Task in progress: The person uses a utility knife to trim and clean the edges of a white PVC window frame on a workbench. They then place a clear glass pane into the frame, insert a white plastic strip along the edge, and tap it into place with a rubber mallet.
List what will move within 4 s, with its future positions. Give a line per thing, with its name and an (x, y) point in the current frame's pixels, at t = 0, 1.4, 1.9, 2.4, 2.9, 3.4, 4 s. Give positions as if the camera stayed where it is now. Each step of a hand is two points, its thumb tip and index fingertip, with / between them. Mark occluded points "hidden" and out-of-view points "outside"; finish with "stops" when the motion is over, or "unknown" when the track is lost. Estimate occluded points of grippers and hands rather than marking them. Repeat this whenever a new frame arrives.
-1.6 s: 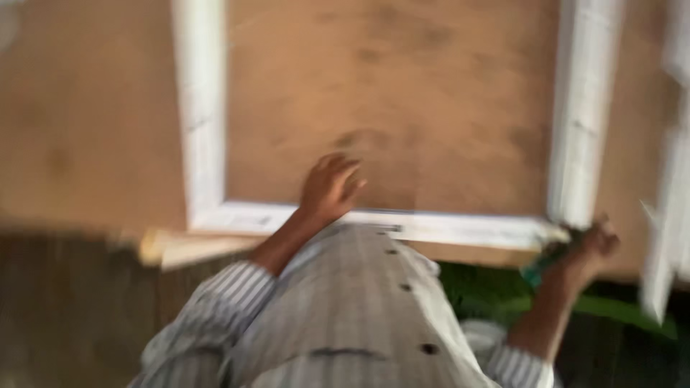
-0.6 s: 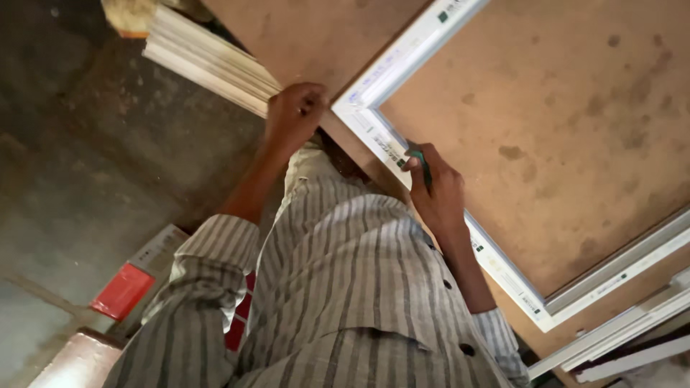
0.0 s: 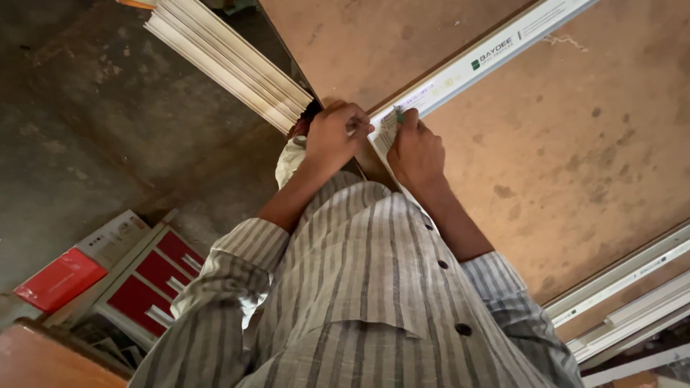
green utility knife: (401, 121) hidden (428, 165) (432, 174) (427, 175) (426, 189) (427, 208)
left hand: (371, 126)/(364, 121) (378, 121)/(379, 114) (381, 126)/(384, 124) (384, 121)/(379, 120) (367, 112)/(364, 100) (363, 100)/(355, 99) (347, 96)/(348, 94)
right hand: (397, 133)/(407, 121) (412, 180)/(423, 167) (424, 177)/(433, 170) (429, 185)/(435, 181) (424, 184)/(431, 182) (424, 197)/(430, 194) (425, 214)/(432, 210)

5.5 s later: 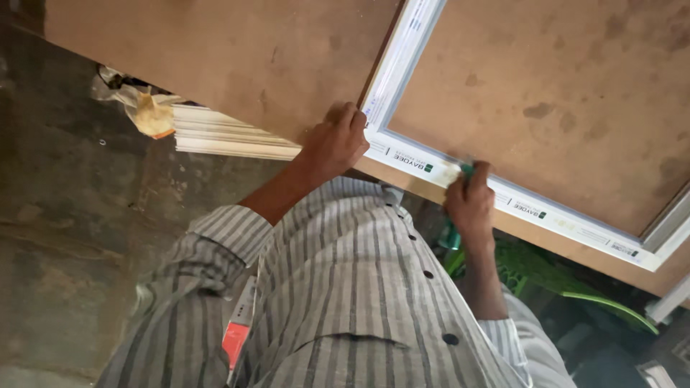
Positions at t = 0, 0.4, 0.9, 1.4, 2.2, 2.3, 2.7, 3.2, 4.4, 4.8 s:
green utility knife: (457, 207) (423, 196) (416, 195) (413, 196) (410, 190) (410, 191) (409, 190) (407, 190) hidden hidden
small white scrap of protective film: hidden hidden hidden hidden (339, 105) (341, 109) (350, 126) hidden (344, 122) (345, 121)
left hand: (363, 141)/(357, 124) (364, 139)/(358, 131) (378, 150)/(364, 119) (366, 123)/(360, 124) (338, 112)/(340, 134) (342, 116)/(342, 135) (337, 138)/(348, 118) (377, 141)/(371, 127) (379, 145)/(383, 137) (384, 139)/(382, 139)
right hand: (462, 177)/(468, 169) (413, 167)/(415, 164) (408, 163)/(407, 167) (404, 165)/(406, 166) (403, 157)/(407, 158) (402, 157)/(406, 158) (401, 158)/(406, 161) (396, 158)/(406, 163) (381, 209)/(390, 212) (384, 208)/(395, 204)

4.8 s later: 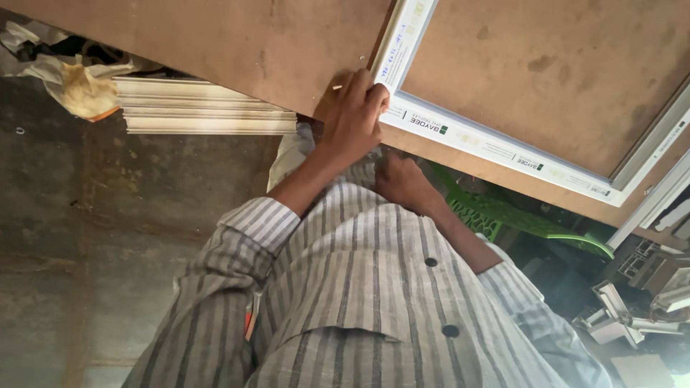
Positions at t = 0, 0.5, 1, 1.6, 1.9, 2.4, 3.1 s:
green utility knife: hidden (439, 220) (456, 216) (499, 223) (474, 197) (483, 162) (485, 166)
small white scrap of protective film: (336, 87) (341, 87) (323, 85) (309, 131) (293, 91) (282, 31) (309, 34)
left hand: (380, 104)/(379, 105) (350, 120)/(352, 115) (376, 109)/(374, 109) (309, 125)/(302, 120) (284, 89)/(278, 81) (274, 34)/(266, 29) (313, 45)/(299, 26)
right hand: (377, 177)/(385, 171) (423, 177)/(422, 176) (451, 184)/(442, 193) (505, 196)/(495, 199) (487, 173)/(477, 172) (499, 142)/(488, 140) (505, 140)/(492, 147)

